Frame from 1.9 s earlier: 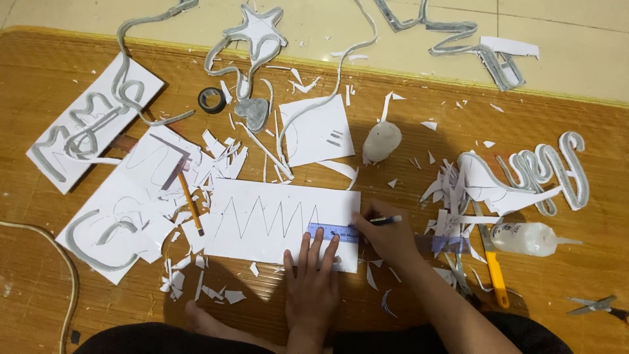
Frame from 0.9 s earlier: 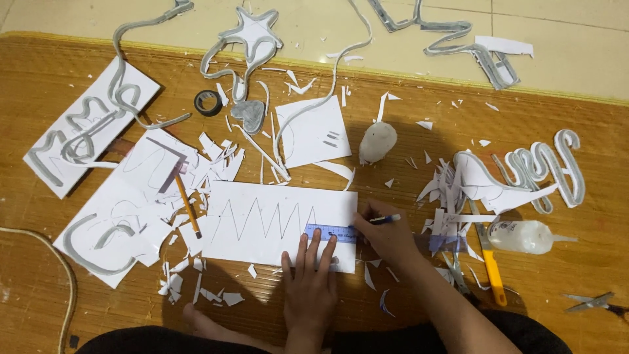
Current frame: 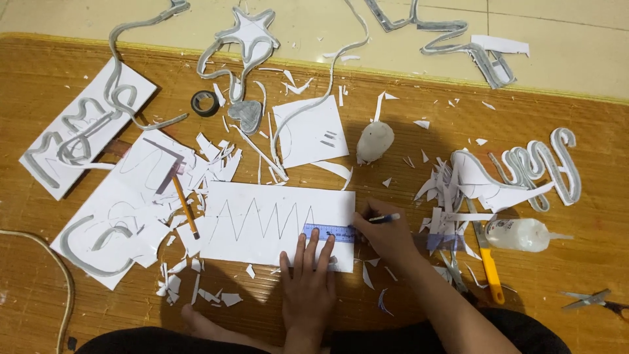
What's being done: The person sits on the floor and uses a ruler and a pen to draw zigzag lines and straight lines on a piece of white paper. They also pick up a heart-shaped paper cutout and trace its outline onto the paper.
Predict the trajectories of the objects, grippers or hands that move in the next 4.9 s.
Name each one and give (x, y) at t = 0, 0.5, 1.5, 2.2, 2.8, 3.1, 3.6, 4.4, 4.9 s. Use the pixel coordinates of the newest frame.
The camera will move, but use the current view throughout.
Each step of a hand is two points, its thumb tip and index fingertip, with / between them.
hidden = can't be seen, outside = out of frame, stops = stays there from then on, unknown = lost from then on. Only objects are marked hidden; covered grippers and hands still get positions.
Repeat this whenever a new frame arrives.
blue transparent ruler: (379, 237) (378, 238) (389, 239) (389, 239) (391, 240) (390, 240) (380, 243) (380, 222) (420, 202)
blue pen: (378, 218) (383, 219) (358, 215) (357, 214) (358, 214) (361, 213) (409, 252) (405, 262) (434, 234)
left hand: (330, 267)/(331, 239) (332, 266)/(331, 238) (330, 266)/(330, 238) (332, 266)/(330, 238) (331, 266)/(330, 238) (331, 266)/(329, 238) (334, 270)/(332, 244) (325, 275)/(314, 265) (260, 135)/(242, 143)
right hand: (355, 220)/(361, 226) (355, 217)/(361, 224) (336, 211)/(343, 222) (336, 211)/(344, 222) (336, 211)/(344, 222) (339, 207)/(345, 217) (386, 238)/(385, 227) (395, 254)/(392, 230) (435, 213)/(421, 216)

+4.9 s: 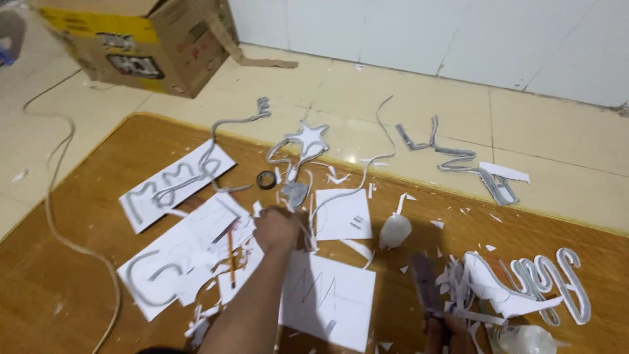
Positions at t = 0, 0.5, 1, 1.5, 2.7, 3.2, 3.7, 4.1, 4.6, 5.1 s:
blue transparent ruler: (429, 300) (410, 283) (343, 321) (338, 318) stops
blue pen: (445, 336) (427, 326) (374, 343) (364, 345) stops
gray heart-shaped cutout: (294, 193) (292, 182) (307, 273) (315, 263) stops
left hand: (301, 212)/(285, 217) (292, 199)/(283, 189) (294, 281)/(298, 257) (302, 273)/(308, 254) (305, 273)/(310, 254) stops
right hand: (444, 314)/(431, 315) (417, 307)/(419, 299) (357, 335)/(361, 328) (345, 334)/(351, 332) (340, 333)/(345, 332) stops

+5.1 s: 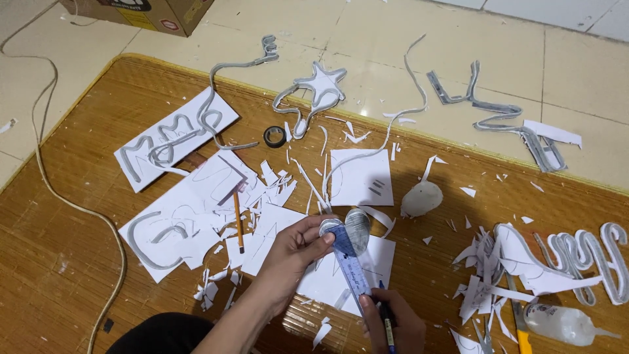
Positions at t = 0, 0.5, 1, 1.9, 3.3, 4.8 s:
blue transparent ruler: (359, 285) (408, 278) (393, 288) (394, 293) (347, 294) (350, 303)
blue pen: (386, 318) (433, 319) (427, 311) (427, 314) (397, 297) (399, 272)
gray heart-shaped cutout: (345, 231) (309, 192) (303, 175) stops
white sheet with zigzag lines: (318, 264) (318, 264) (318, 264) (318, 264) (318, 264) (326, 242)
small gray strip piece: (341, 298) (341, 298) (346, 266) (312, 239) (258, 151) (258, 151)
left hand: (333, 242)/(338, 221) (299, 192)/(293, 183) (347, 292)/(338, 279) (320, 250)/(307, 255) (345, 272)/(347, 265) (355, 301)/(364, 241)
right hand: (365, 302)/(367, 298) (410, 289)/(409, 285) (402, 290)/(399, 283) (400, 294)/(397, 291) (378, 292)/(387, 267) (375, 269)/(387, 250)

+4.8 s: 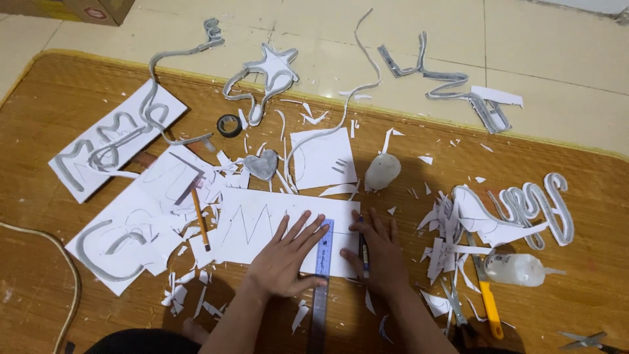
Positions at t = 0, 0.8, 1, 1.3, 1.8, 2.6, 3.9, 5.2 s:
blue transparent ruler: (320, 290) (322, 290) (322, 290) (323, 289) (322, 288) (322, 288) (322, 288) (322, 275)
blue pen: (365, 252) (364, 250) (364, 249) (365, 248) (363, 250) (365, 249) (365, 252) (343, 305)
gray heart-shaped cutout: (261, 164) (261, 164) (261, 164) (261, 164) (261, 164) (291, 207) (313, 236) (294, 232)
left hand: (325, 287)/(327, 227) (327, 287)/(327, 229) (327, 286)/(327, 228) (328, 282)/(327, 227) (294, 202)/(275, 163) (285, 233)/(290, 193) (305, 261)/(312, 225) (302, 277)/(291, 224)
right hand: (341, 253)/(351, 232) (340, 252)/(351, 233) (341, 253)/(352, 233) (342, 252)/(353, 232) (341, 253)/(351, 232) (341, 254)/(351, 232) (340, 258)/(352, 232) (337, 316)/(329, 295)

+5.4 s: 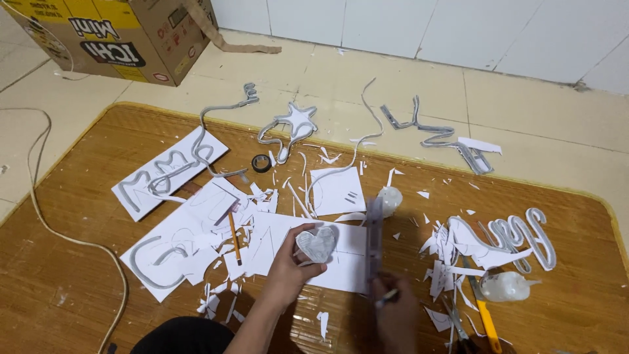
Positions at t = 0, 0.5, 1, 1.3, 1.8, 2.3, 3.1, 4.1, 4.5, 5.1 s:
blue transparent ruler: (374, 258) (344, 279) (342, 279) (341, 279) (342, 279) (341, 278) (341, 278) (339, 279) (347, 270) (348, 272)
blue pen: (387, 297) (376, 307) (374, 306) (374, 306) (374, 305) (374, 305) (374, 304) (371, 306) (380, 302) (377, 302)
gray heart-shaped cutout: (316, 244) (325, 239) (327, 237) (327, 238) (327, 237) (328, 237) (328, 237) (326, 235) (291, 230) (311, 235)
left hand: (321, 274)/(316, 227) (319, 258)/(318, 224) (310, 255)/(317, 222) (311, 252)/(317, 222) (308, 250)/(317, 221) (309, 249)/(319, 221) (309, 249)/(318, 220) (305, 244)/(314, 219) (280, 235)/(281, 218) (297, 237)/(302, 222)
right hand: (375, 287)/(378, 276) (357, 301)/(359, 287) (352, 301)/(358, 288) (351, 302)/(357, 289) (351, 301)/(356, 289) (352, 298)/(356, 289) (352, 298)/(355, 288) (353, 299)/(354, 290) (361, 296)/(369, 285) (348, 304)/(360, 284)

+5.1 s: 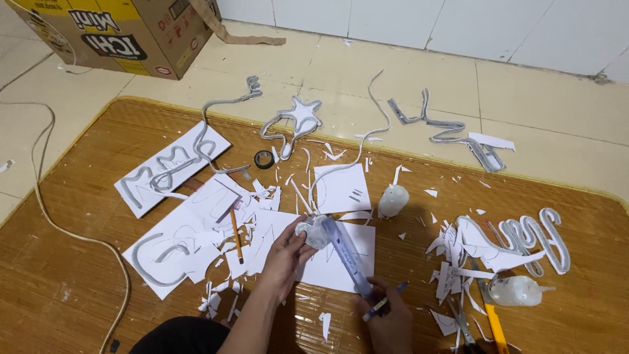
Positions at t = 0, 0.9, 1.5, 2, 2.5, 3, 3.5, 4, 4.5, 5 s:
left hand: (303, 234)/(308, 218) (305, 237)/(308, 226) (317, 239)/(319, 222) (316, 238)/(321, 226) (315, 238)/(323, 228) (315, 236)/(323, 228) (316, 236)/(323, 227) (315, 236)/(323, 228) (315, 236)/(323, 227) (310, 235)/(317, 226)
right hand: (354, 303)/(367, 283) (352, 299)/(365, 282) (357, 296)/(359, 287) stops

